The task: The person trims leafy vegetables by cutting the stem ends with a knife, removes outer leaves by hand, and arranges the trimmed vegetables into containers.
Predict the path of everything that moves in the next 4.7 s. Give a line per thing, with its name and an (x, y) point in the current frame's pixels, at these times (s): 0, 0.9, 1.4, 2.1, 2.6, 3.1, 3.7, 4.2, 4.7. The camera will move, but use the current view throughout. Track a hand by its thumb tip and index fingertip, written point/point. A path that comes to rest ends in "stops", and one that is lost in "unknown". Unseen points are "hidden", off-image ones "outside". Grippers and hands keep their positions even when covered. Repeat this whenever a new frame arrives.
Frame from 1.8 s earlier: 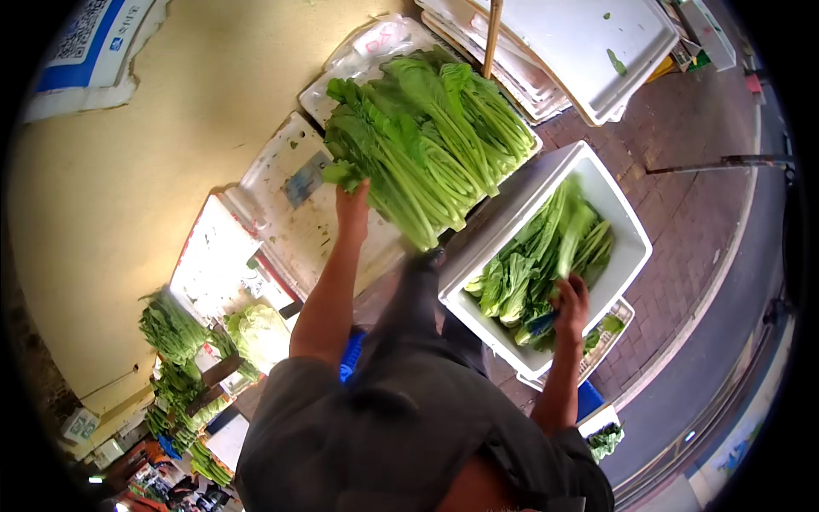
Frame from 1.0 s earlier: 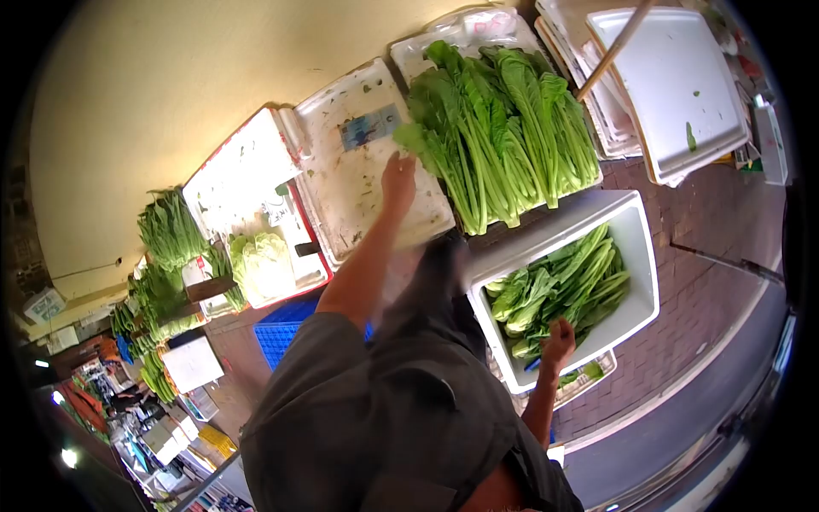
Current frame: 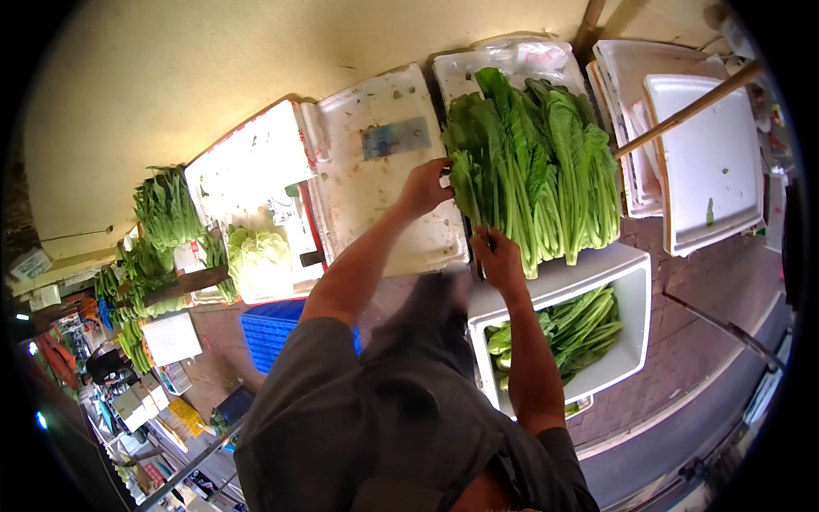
blue-handled knife: hidden hidden hidden (539, 293) (525, 296) (506, 285) (501, 285) (545, 274) (583, 264)
left hand: (454, 188)/(452, 162) (446, 204)/(439, 188) (464, 212)/(456, 208) (457, 219)/(455, 222) (438, 115)/(437, 119) (442, 107)/(448, 109) (440, 106)/(448, 110) (451, 99)/(430, 89) (471, 63)/(464, 46)
right hand: (475, 239)/(479, 241) (449, 186)/(459, 171) (452, 177)/(462, 167) (541, 239)/(544, 233) (549, 274)/(543, 269) (553, 260)/(542, 250) (524, 257)/(541, 253) (569, 259)/(554, 253) (620, 227)/(611, 231)

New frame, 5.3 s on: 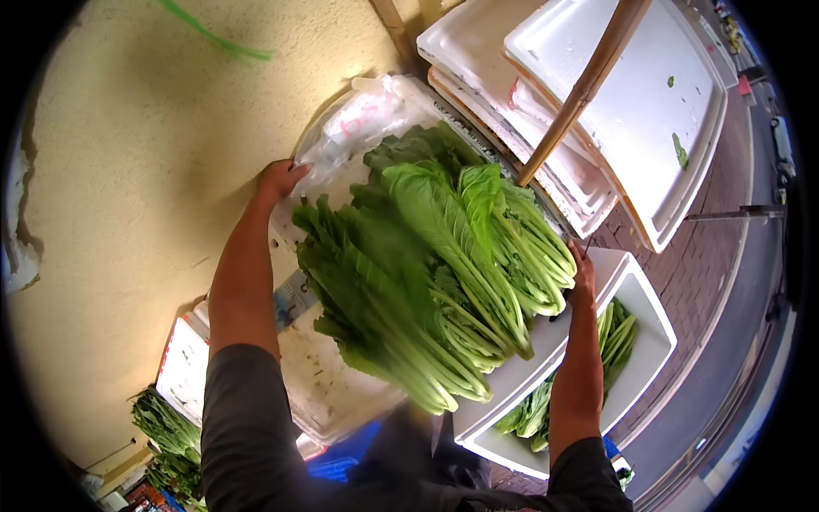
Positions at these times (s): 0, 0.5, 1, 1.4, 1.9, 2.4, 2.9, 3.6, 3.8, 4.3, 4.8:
blue-handled knife: hidden hidden (559, 300) (568, 295) (583, 387) (524, 423) (459, 452) (568, 443) (571, 441) (578, 437) (585, 431)
pair of leafy green stalks: hidden hidden hidden hidden hidden hidden hidden (581, 382) (588, 374) (601, 381) (604, 411)
left hand: (310, 167)/(299, 175) (313, 165)/(301, 165) (300, 170)/(289, 161) (269, 319)/(267, 311) (367, 417)/(378, 420) (382, 387)/(379, 384) (372, 407)/(383, 407) (521, 435)/(518, 425) (576, 393)/(566, 382) (616, 363)/(593, 332) (631, 403)/(622, 369)
right hand: (571, 241)/(561, 241) (571, 243)/(560, 243) (566, 244)/(560, 238) (585, 241)/(581, 241) (589, 355)/(586, 340) (411, 423)/(419, 412) (426, 419)/(430, 411) (585, 404)/(584, 401) (593, 366)/(599, 365) (594, 388)/(597, 389) (583, 429)/(589, 431)

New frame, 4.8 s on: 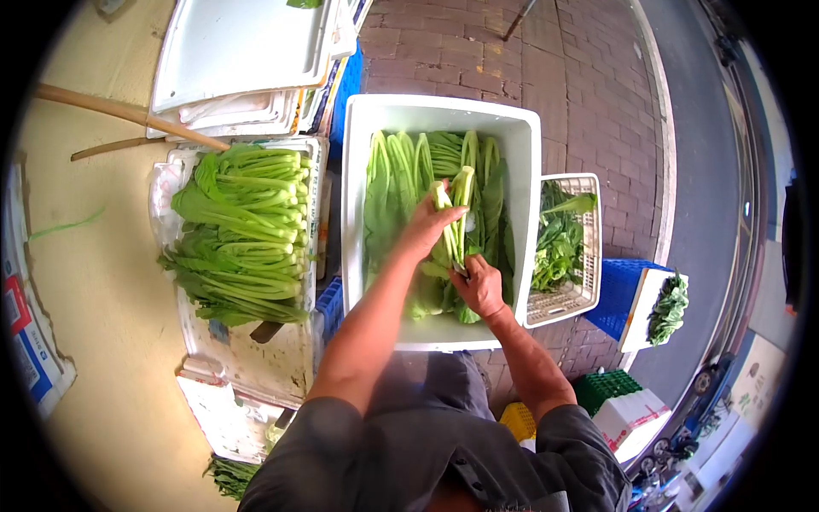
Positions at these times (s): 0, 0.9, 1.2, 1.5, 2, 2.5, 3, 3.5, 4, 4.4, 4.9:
blue-handled knife: (461, 270) (484, 295) (561, 279) (579, 303) (596, 320) (610, 360) (594, 307) (592, 309) (604, 339) (573, 350) hidden
pair of leafy green stalks: (453, 237) (490, 267) (525, 288) (554, 310) (571, 325) (580, 319) (588, 323) (585, 323) (581, 322) (533, 320) (246, 327)
left hand: (464, 207)/(444, 183) (519, 233)/(509, 216) (543, 275)/(543, 254) (565, 303)/(574, 284) (578, 316)/(585, 298) (592, 306)/(595, 287) (591, 303)/(603, 284) (587, 304)/(598, 286) (588, 309)/(596, 289) (580, 324)/(581, 312) (363, 329)/(361, 310)
right hand: (455, 269)/(466, 268) (478, 298)/(489, 291) (560, 297)/(569, 270) (579, 315)/(587, 287) (601, 327)/(598, 307) (636, 324)/(624, 305) (591, 319)/(598, 302) (589, 316)/(598, 301) (640, 322)/(625, 303) (590, 318)/(587, 310) (511, 312)/(505, 294)

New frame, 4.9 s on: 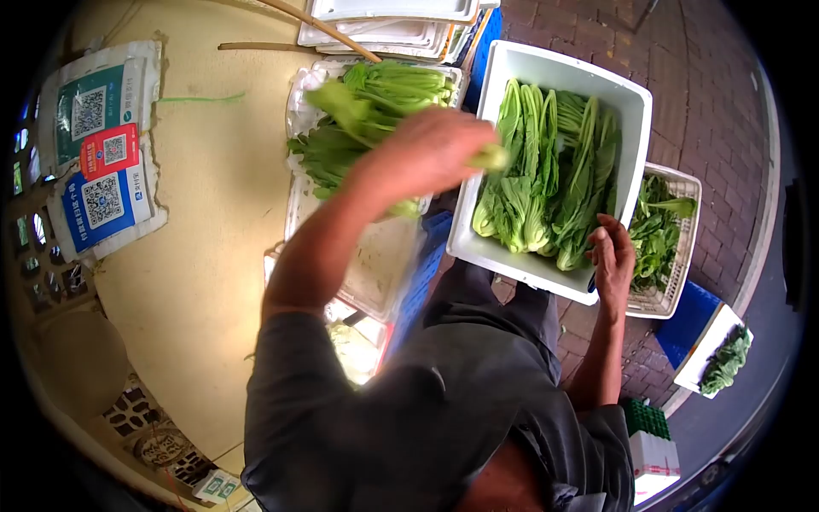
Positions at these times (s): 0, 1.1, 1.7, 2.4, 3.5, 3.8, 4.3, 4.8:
blue-handled knife: hidden hidden (595, 238) hidden hidden (441, 172) (471, 184) (584, 265)
pair of leafy green stalks: (397, 134) (364, 145) (351, 142) (351, 142) hidden hidden hidden hidden
long loose green leaf: hidden hidden hidden hidden (396, 93) (415, 77) (429, 87) (618, 127)
slender leafy green stalk: hidden hidden hidden hidden hidden hidden (362, 151) (470, 190)
left hand: (484, 170)/(487, 155) (402, 186)/(403, 146) (415, 183)/(407, 153) (379, 174)/(384, 175) (393, 156)/(379, 139) (393, 157)/(380, 140) (409, 149)/(406, 132) (548, 211)/(545, 181)
right hand: (600, 229)/(598, 218) (411, 191)/(417, 188) (593, 185)/(605, 187) (469, 166)/(465, 162) (418, 138)/(422, 139) (441, 140)/(440, 146) (467, 157)/(467, 160) (608, 240)/(599, 235)

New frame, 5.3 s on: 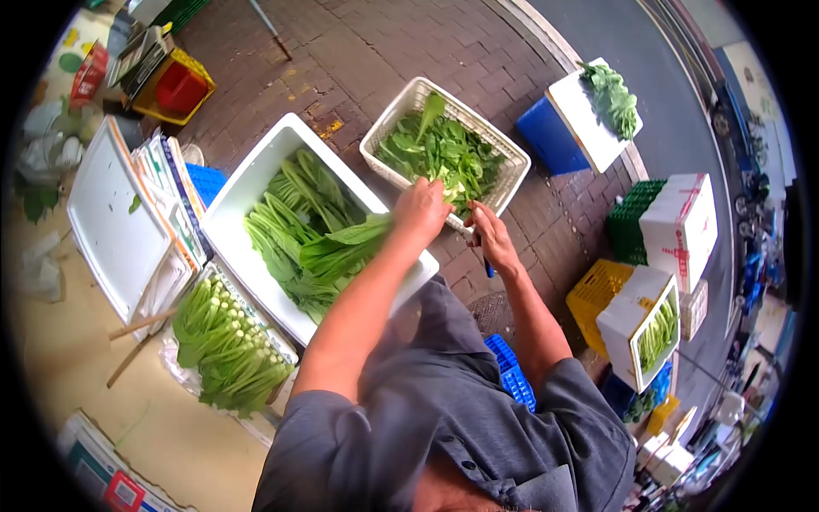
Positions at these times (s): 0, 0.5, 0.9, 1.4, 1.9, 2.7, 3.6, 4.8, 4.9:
blue-handled knife: (488, 260) (501, 244) (503, 233) (500, 233) (465, 252) hidden hidden hidden hidden
slender leafy green stalk: (374, 233) (414, 210) (419, 189) (373, 196) (192, 366) (206, 373) (207, 356) hidden hidden
thick leafy mustard green: hidden hidden hidden hidden hidden (329, 210) (333, 204) (279, 217) (274, 212)
left hand: (449, 206)/(437, 193) (473, 206)/(467, 191) (477, 193)/(472, 178) (429, 188)/(418, 174) (243, 333)/(232, 320) (253, 360)/(234, 351) (271, 301)/(258, 294) (241, 195)/(239, 187) (234, 189)/(232, 178)
right hand: (478, 211)/(470, 205) (491, 197)/(481, 194) (495, 185)/(484, 182) (491, 182)/(484, 176) (450, 211)/(448, 217) (322, 216)/(335, 205) (324, 197)/(334, 184) (315, 218)/(318, 211) (315, 210)/(318, 204)

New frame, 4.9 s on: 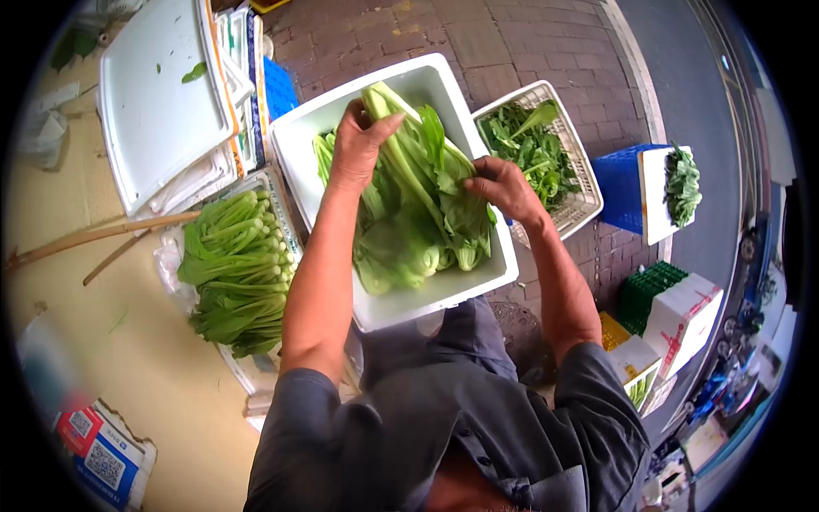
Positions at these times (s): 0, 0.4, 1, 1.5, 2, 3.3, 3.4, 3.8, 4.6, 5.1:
blue-handled knife: hidden hidden (649, 249) (654, 249) (650, 236) (557, 275) (554, 272) (519, 275) hidden hidden
thick leafy mustard green: (425, 166) (503, 183) (596, 238) (613, 241) (630, 223) (157, 302) (173, 325) (234, 286) (232, 275) (232, 275)
dark-leaved mustard green: hidden hidden hidden hidden hidden (415, 174) (415, 174) (415, 174) (421, 179) (382, 214)
left hand: (400, 117)/(388, 100) (555, 166)/(533, 129) (614, 245)/(629, 214) (629, 248)/(646, 219) (653, 229)/(658, 196) (186, 324)/(161, 293) (209, 328)/(199, 301) (257, 293)/(259, 267) (315, 293)/(307, 271) (355, 180)/(346, 145)
right hand: (468, 185)/(468, 177) (564, 189)/(566, 179) (656, 266)/(650, 222) (663, 256)/(655, 228) (662, 225)/(650, 207) (565, 238)/(561, 240) (560, 232)/(557, 234) (505, 225)/(505, 225) (409, 167)/(424, 159) (406, 233)/(408, 210)

